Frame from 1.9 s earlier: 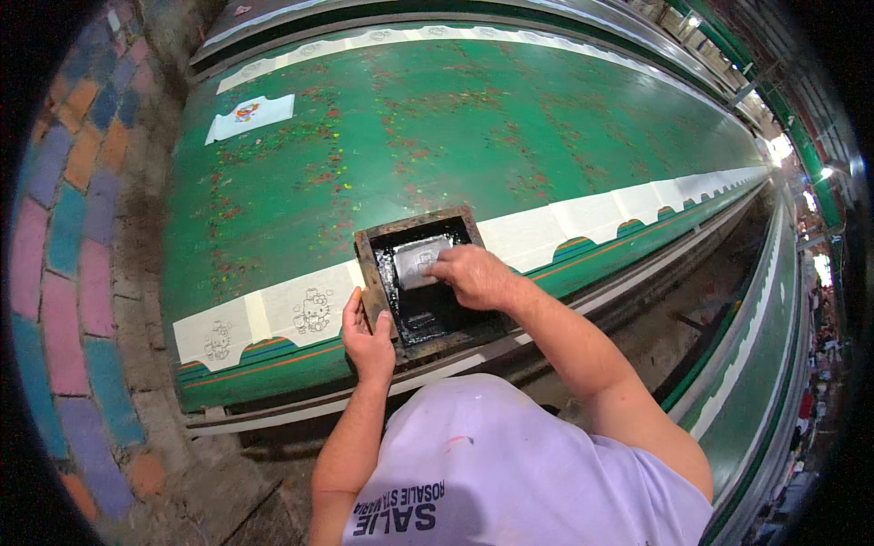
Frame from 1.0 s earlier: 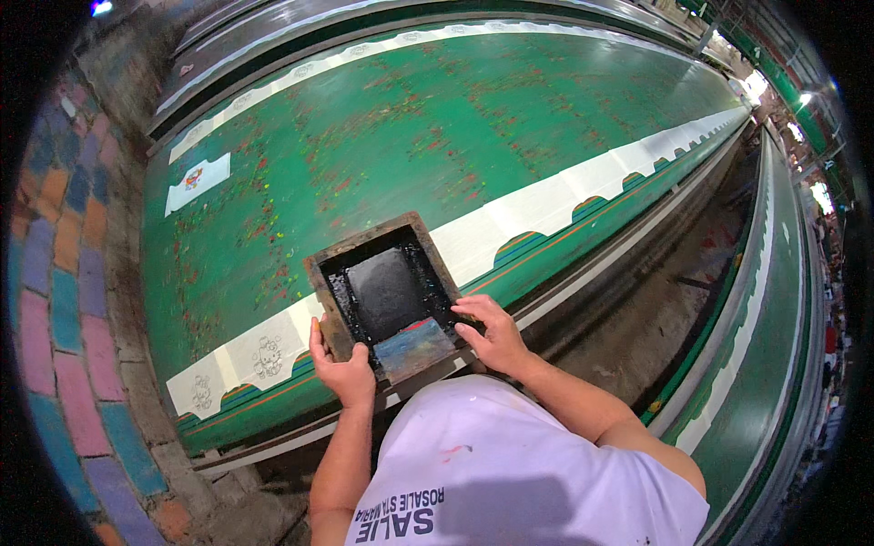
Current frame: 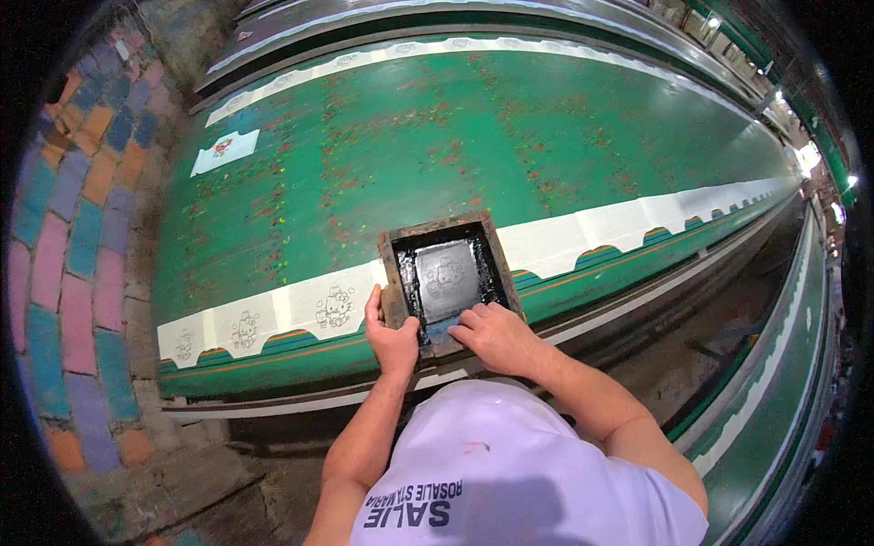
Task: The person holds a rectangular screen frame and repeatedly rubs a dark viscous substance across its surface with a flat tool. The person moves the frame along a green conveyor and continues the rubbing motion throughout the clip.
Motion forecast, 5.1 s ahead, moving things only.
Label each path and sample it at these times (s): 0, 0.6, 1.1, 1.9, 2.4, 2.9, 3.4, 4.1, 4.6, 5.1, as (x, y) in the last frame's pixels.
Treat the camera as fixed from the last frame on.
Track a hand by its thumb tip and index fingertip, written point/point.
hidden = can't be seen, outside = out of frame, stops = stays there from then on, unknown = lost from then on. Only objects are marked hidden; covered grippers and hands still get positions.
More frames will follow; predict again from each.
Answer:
wooden screen printing frame: (449, 284) (452, 288) (451, 286) (500, 266) (546, 258) (540, 257) (547, 260) (546, 258) (553, 252) (610, 236)
blue flat squeegee: (453, 333) (443, 252) (452, 328) (512, 319) (512, 319) (556, 295) (538, 224) (561, 297) (649, 266) (649, 266)
left hand: (410, 319)/(376, 287) (408, 311)/(382, 285) (408, 312)/(382, 286) (460, 304)/(426, 268) (509, 291)/(477, 258) (509, 284)/(479, 259) (508, 279)/(486, 256) (514, 282)/(482, 257) (516, 290)/(484, 255) (586, 267)/(557, 237)
right hand: (476, 347)/(459, 332) (466, 258)/(447, 247) (474, 343)/(454, 325) (552, 310)/(554, 293) (595, 298)/(595, 282) (573, 299)/(564, 291) (552, 228)/(535, 219) (569, 314)/(560, 298) (600, 291)/(602, 274) (648, 275)/(649, 259)

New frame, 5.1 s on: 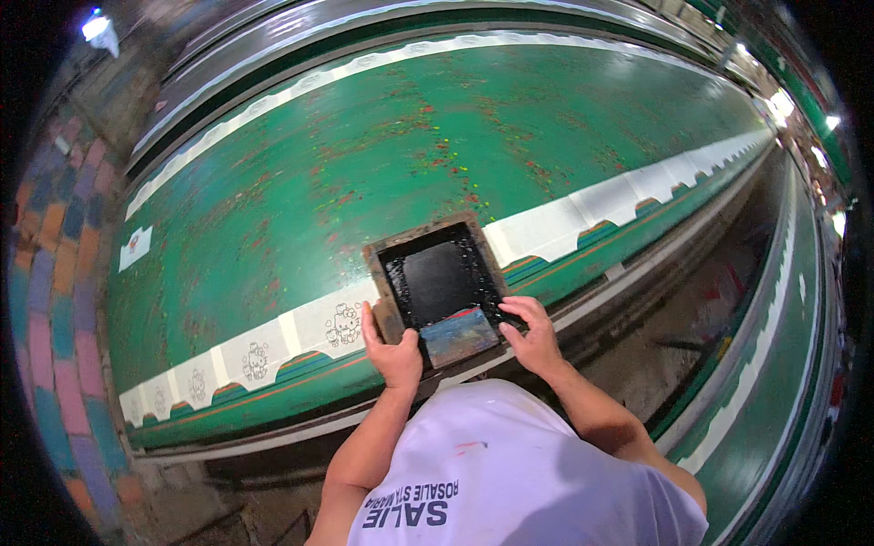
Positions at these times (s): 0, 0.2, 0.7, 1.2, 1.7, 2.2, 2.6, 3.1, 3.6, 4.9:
wooden screen printing frame: (437, 288) (454, 284) (455, 279) (454, 285) (445, 284) (442, 284) (458, 287) (525, 249) (548, 244) (550, 243)
blue flat squeegee: (457, 337) (457, 337) (469, 323) (441, 257) (455, 326) (455, 325) (475, 328) (475, 328) (569, 283) (562, 271)
left hand: (407, 331)/(365, 303) (426, 325)/(384, 297) (423, 324)/(384, 297) (412, 318)/(386, 297) (399, 317)/(373, 290) (395, 314)/(366, 292) (410, 326)/(371, 296) (493, 290)/(453, 264) (524, 279)/(487, 252) (521, 274)/(492, 253)
right hand: (504, 327)/(503, 307) (520, 320)/(517, 300) (487, 333)/(477, 324) (456, 262)/(443, 256) (465, 339)/(466, 333) (465, 359)/(462, 342) (514, 311)/(517, 291) (579, 288)/(579, 269) (586, 304)/(579, 285) (576, 277)/(567, 272)

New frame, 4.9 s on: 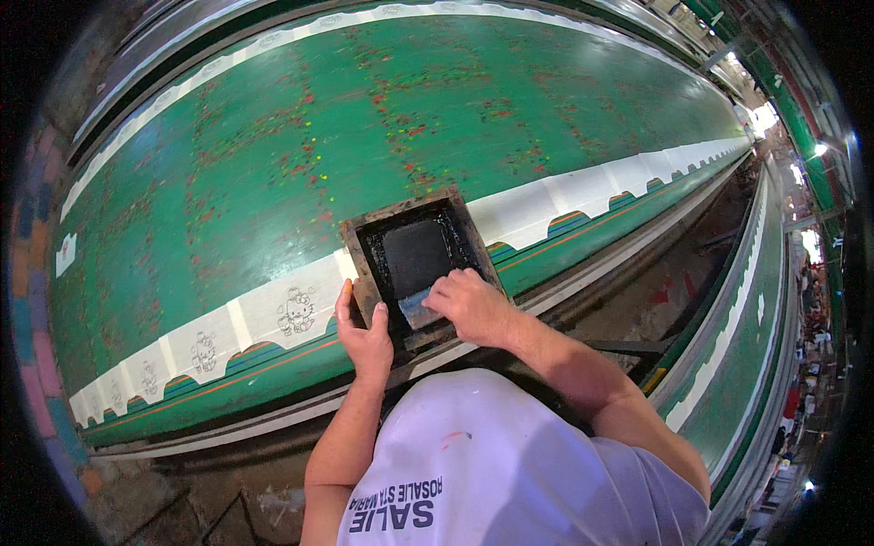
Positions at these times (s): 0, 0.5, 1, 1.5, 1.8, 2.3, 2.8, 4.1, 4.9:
wooden screen printing frame: (422, 268) (423, 259) (514, 226) (516, 229) (522, 229) (525, 231) (520, 227) (582, 203) (586, 207)
blue flat squeegee: (426, 307) (447, 317) (447, 317) (532, 273) (528, 235) (514, 210) (535, 265) (606, 236) (576, 173)
left hand: (381, 305)/(349, 279) (386, 310)/(343, 277) (484, 268)/(447, 238) (487, 262)/(450, 235) (493, 259)/(457, 235) (495, 259)/(462, 235) (491, 260)/(458, 236) (565, 232)/(540, 205) (563, 226)/(539, 207)
right hand: (448, 313)/(436, 307) (479, 308)/(480, 286) (564, 265)/(564, 247) (548, 288)/(539, 271) (543, 233)/(529, 230) (531, 215)/(516, 209) (553, 272)/(538, 263) (621, 250)/(620, 231) (586, 173)/(574, 168)

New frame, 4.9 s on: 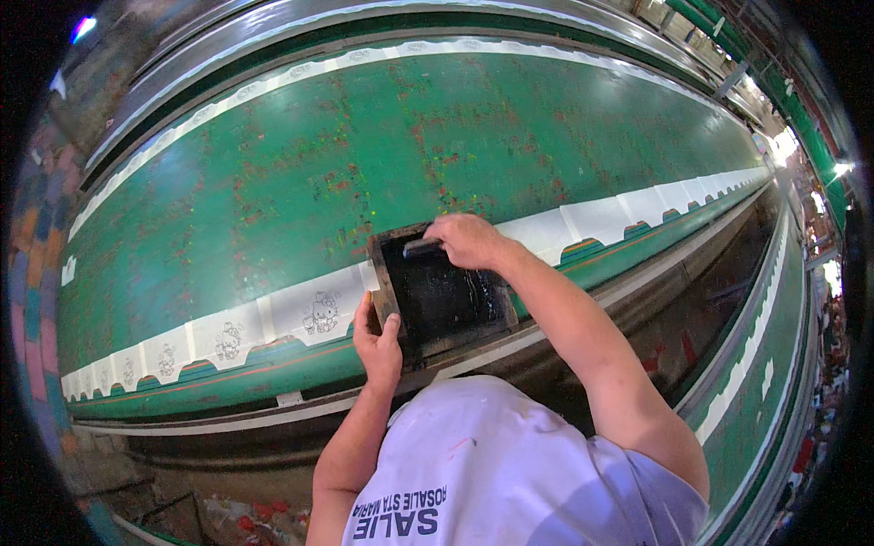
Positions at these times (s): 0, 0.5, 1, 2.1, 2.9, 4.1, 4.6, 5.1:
wooden screen printing frame: (441, 291) (438, 285) (436, 281) (530, 253) (533, 260) (545, 251) (596, 228) (595, 232)
blue flat squeegee: (427, 247) (435, 296) (446, 334) (557, 292) (525, 226) (565, 296) (565, 296) (614, 266)
left hand: (394, 316)/(369, 293) (394, 318)/(370, 295) (397, 321)/(363, 291) (505, 288)/(472, 259) (497, 284)/(471, 261) (510, 291)/(478, 261) (574, 263)/(549, 236) (577, 257)/(554, 234)
right hand: (446, 246)/(431, 241) (459, 302)/(443, 294) (462, 355)/(455, 331) (573, 310)/(572, 289) (542, 226)/(529, 221) (590, 287)/(590, 269) (633, 264)/(633, 250) (627, 278)/(621, 264)

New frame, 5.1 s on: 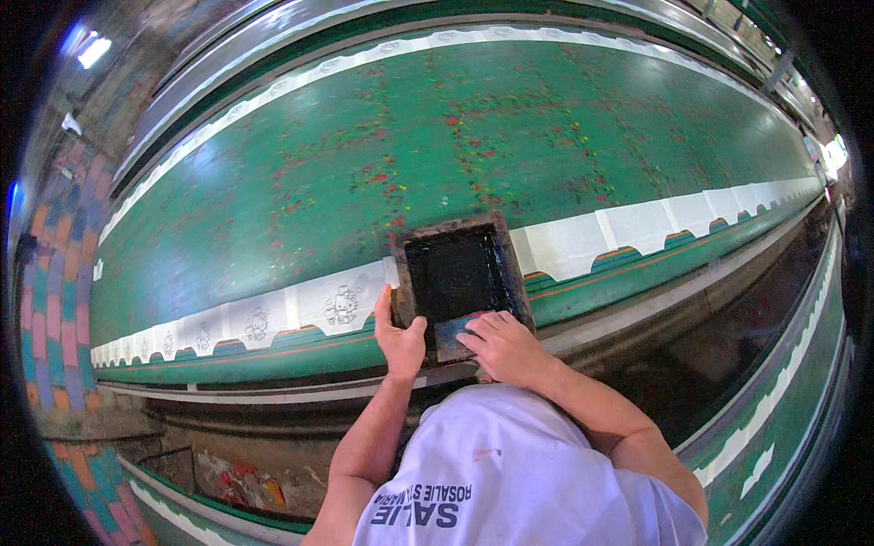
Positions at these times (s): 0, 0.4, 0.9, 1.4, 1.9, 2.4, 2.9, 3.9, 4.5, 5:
wooden screen printing frame: (459, 284) (465, 289) (467, 290) (463, 286) (474, 276) (558, 256) (559, 259) (562, 263) (561, 256) (605, 243)
blue flat squeegee: (462, 336) (453, 275) (457, 290) (460, 337) (480, 333) (480, 333) (563, 307) (564, 272) (576, 303) (616, 292)
left hand: (417, 317)/(389, 287) (416, 309)/(394, 283) (422, 310)/(400, 283) (425, 315)/(394, 289) (434, 320)/(400, 286) (521, 299)/(491, 265) (522, 291)/(495, 265) (524, 285)/(501, 261) (529, 295)/(498, 263) (574, 284)/(546, 250)
right hand: (476, 356)/(464, 337) (477, 275)/(463, 272) (482, 297)/(464, 287) (476, 359)/(465, 341) (530, 324)/(534, 303) (610, 300)/(612, 282) (585, 315)/(576, 301) (584, 278)/(576, 271) (594, 312)/(594, 289) (646, 288)/(648, 272)

